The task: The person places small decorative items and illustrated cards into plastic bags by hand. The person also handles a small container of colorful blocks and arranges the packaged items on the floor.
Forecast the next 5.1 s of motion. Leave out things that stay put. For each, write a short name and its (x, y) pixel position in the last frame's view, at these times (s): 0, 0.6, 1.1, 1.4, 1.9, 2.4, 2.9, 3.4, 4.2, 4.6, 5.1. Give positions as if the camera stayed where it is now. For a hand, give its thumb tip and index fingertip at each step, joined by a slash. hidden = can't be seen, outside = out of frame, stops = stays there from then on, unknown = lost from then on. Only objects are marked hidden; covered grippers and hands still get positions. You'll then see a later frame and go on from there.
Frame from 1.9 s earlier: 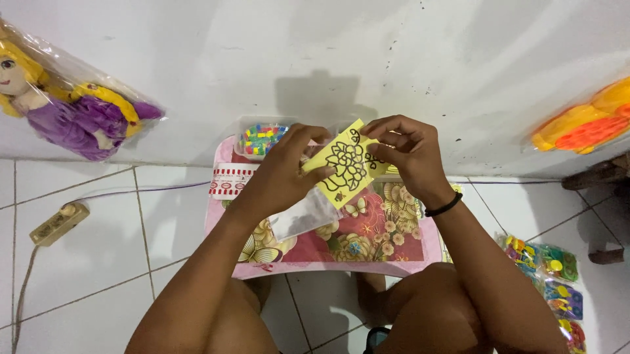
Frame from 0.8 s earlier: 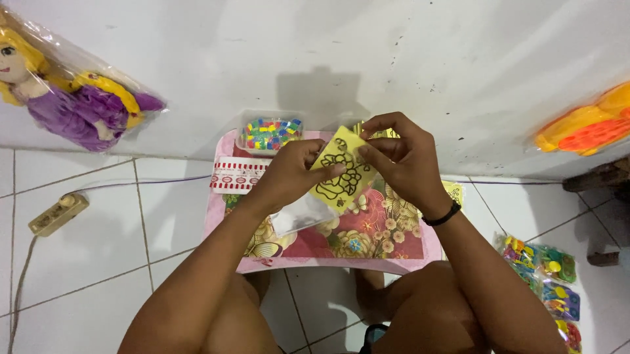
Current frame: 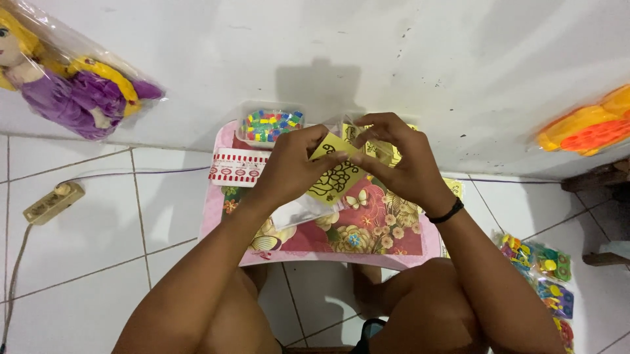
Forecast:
yellow flower picture card: (333, 169) (337, 162) (336, 164) (324, 152) (274, 115) (238, 124) (242, 138) (261, 149) (294, 190) (304, 202) (303, 206)
clear plastic bag: (340, 159) (346, 150) (346, 153) (338, 144) (281, 95) (242, 105) (247, 121) (270, 135) (311, 182) (321, 195) (319, 199)
handful of small colorful blocks: hidden hidden hidden hidden hidden hidden hidden hidden (346, 162) (325, 188) (313, 192)
left hand: (342, 155)/(337, 152) (327, 166)/(335, 147) (325, 165)/(334, 146) (311, 156)/(318, 135) (266, 124)/(261, 114) (232, 134)/(224, 114) (233, 144)/(230, 120) (253, 155)/(252, 127) (284, 194)/(298, 169) (301, 203)/(316, 176) (298, 201)/(317, 176)
right hand: (354, 160)/(359, 116) (365, 147)/(367, 122) (364, 147)/(364, 139) (370, 135)/(372, 134) (343, 155)/(340, 147) (288, 141)/(288, 138) (276, 134)/(276, 130) (288, 136)/(283, 129) (368, 153)/(360, 153) (352, 184)/(349, 175) (335, 189)/(323, 169)

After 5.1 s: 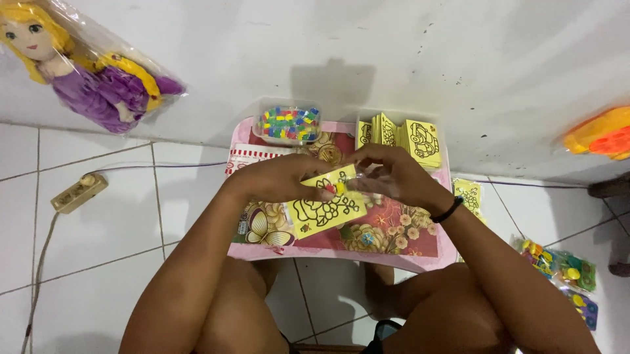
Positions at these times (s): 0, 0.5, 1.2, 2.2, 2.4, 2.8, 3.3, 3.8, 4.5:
yellow flower picture card: (327, 202) (332, 199) (330, 200) (336, 199) (336, 198) (329, 188) (309, 130) (312, 136) (316, 145)
clear plastic bag: (343, 196) (350, 194) (347, 196) (353, 196) (353, 194) (347, 184) (323, 116) (324, 125) (330, 136)
handful of small colorful blocks: (337, 188) (334, 187) (333, 188) (326, 186) (326, 185) (320, 174) (292, 124) (297, 131) (301, 138)
left hand: (322, 196)/(341, 172) (321, 193)/(326, 179) (317, 189)/(327, 178) (321, 202)/(336, 173) (320, 202)/(334, 173) (319, 184)/(330, 164) (294, 132)/(294, 113) (298, 144)/(300, 117) (300, 151)/(304, 126)
right hand: (358, 185)/(347, 165) (353, 181)/(358, 181) (343, 191)/(345, 179) (340, 186)/(350, 188) (341, 188)/(346, 187) (346, 172)/(349, 171) (354, 154)/(350, 139) (341, 170)/(340, 162) (340, 162)/(339, 157)

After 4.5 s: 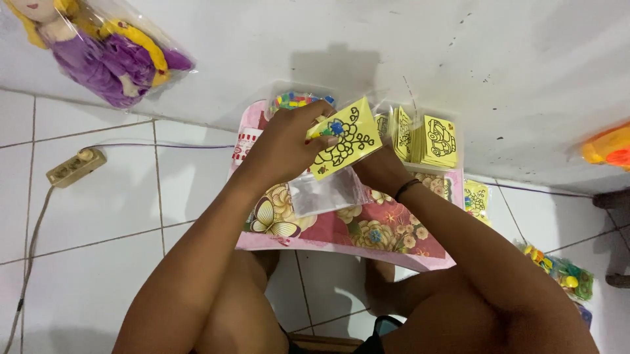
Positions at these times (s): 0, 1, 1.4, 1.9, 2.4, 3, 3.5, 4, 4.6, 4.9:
yellow flower picture card: (345, 138) (343, 139) (341, 142) (340, 153) (348, 168) (361, 169) (364, 170) (364, 164) stops
clear plastic bag: (360, 129) (359, 131) (357, 133) (358, 146) (364, 163) (371, 165) (378, 164) (379, 159) stops
handful of small colorful blocks: (330, 129) (331, 131) (330, 134) (329, 142) (338, 154) (348, 157) (350, 158) (351, 154) stops
left hand: (328, 142)/(334, 116) (327, 146)/(334, 118) (326, 147)/(333, 118) (326, 151)/(332, 126) (337, 164)/(345, 144) (356, 176)/(359, 144) (353, 175)/(359, 143) (354, 171)/(357, 137) stops
right hand: (356, 156)/(356, 151) (367, 150)/(371, 137) (379, 134)/(383, 128) (441, 113)/(437, 117) (406, 150)/(403, 143) (399, 154)/(400, 145) (404, 162)/(402, 154) (459, 119)/(392, 134) (456, 113)/(375, 149) (463, 114)/(380, 144)

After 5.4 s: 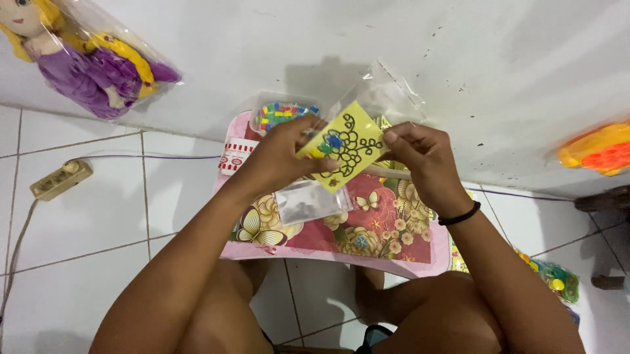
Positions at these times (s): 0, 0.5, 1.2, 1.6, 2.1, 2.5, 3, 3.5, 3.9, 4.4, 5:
yellow flower picture card: (344, 146) (356, 168) (354, 170) (351, 166) (352, 155) (346, 156) (341, 164) (345, 180) (347, 178) (350, 157) (346, 146)
clear plastic bag: (358, 128) (357, 154) (356, 155) (355, 147) (353, 141) (346, 153) (341, 164) (345, 178) (347, 176) (350, 155) (346, 144)
handful of small colorful blocks: (327, 146) (343, 173) (341, 178) (337, 175) (337, 161) (332, 160) (332, 175) (332, 190) (335, 188) (339, 168) (336, 158)
left hand: (332, 164)/(330, 131) (330, 148)/(333, 108) (329, 139)/(319, 93) (322, 133)/(313, 120) (321, 141)/(332, 125) (318, 145)/(332, 135) (314, 159)/(321, 158) (317, 146)/(323, 149) (324, 158)/(317, 162) (327, 154)/(319, 155) (315, 149)/(313, 157)
right hand: (389, 136)/(381, 138) (383, 148)/(382, 151) (382, 141)/(379, 144) (394, 136)/(414, 112) (381, 143)/(380, 126) (376, 150)/(373, 136) (362, 165)/(363, 158) (366, 158)/(365, 144) (369, 154)/(368, 141) (373, 155)/(375, 153) (375, 156)/(374, 154)

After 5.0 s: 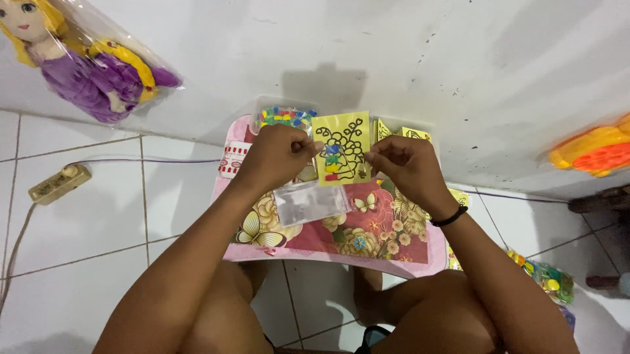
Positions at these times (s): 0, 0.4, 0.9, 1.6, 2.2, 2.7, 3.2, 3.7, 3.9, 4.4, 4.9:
yellow flower picture card: (342, 148) (350, 146) (435, 154) (472, 295) (430, 218) (422, 205) (431, 204) (470, 261) (458, 290) (438, 311) (433, 306)
clear plastic bag: (342, 147) (350, 144) (435, 153) (474, 291) (434, 207) (424, 196) (431, 204) (471, 260) (459, 289) (438, 311) (433, 306)
handful of small colorful blocks: (332, 160) (343, 159) (424, 167) (461, 293) (416, 222) (406, 205) (415, 203) (458, 265) (450, 290) (431, 311) hidden
left hand: (311, 151)/(310, 160) (321, 148)/(316, 161) (328, 202)/(322, 198) (371, 197)/(365, 191) (416, 209)/(446, 181) (401, 184)/(420, 179) (418, 183)/(425, 180) (455, 255)/(473, 237) (477, 285)/(491, 273) (482, 306)/(490, 306) (476, 304)/(478, 307)
right hand: (370, 158)/(368, 156) (378, 146)/(376, 149) (460, 159)/(460, 160) (488, 311)/(487, 311) (453, 235)/(452, 233) (435, 207)/(444, 191) (449, 211)/(460, 198) (492, 261)/(503, 267) (474, 288)/(481, 286) (454, 310)/(448, 307) (441, 310)/(442, 304)

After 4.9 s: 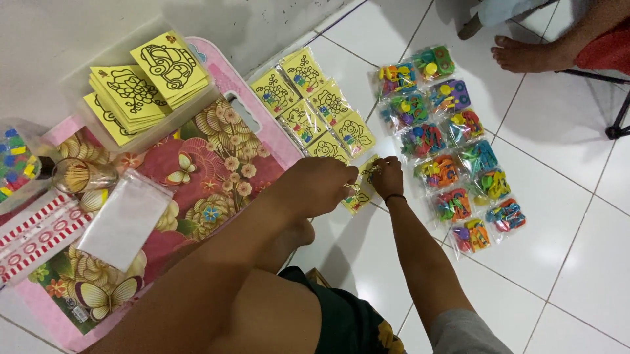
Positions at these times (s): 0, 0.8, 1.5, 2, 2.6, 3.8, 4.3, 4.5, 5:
stack of clear plastic bags: (126, 220) (126, 220) (126, 220) (108, 210) (113, 219) (91, 232) (83, 237) (75, 241) (105, 231)
clear plastic bag: hidden hidden hidden hidden hidden (133, 200) (144, 194) (117, 201) (105, 165)
left hand: (345, 186)/(353, 183) (314, 170)/(316, 165) (110, 243)/(120, 229) (114, 238)/(131, 222) (146, 244)/(159, 233) (138, 248)/(148, 235) (131, 249)/(143, 236) (107, 233)/(112, 205) (123, 251)/(131, 232)
right hand: (376, 173)/(375, 167) (308, 143)/(303, 135) (181, 154)/(184, 149) (169, 164)/(176, 160) (172, 181)/(162, 182) (167, 176)/(155, 198) (170, 164)/(163, 171) (127, 159)/(129, 169) (72, 135)/(84, 132)

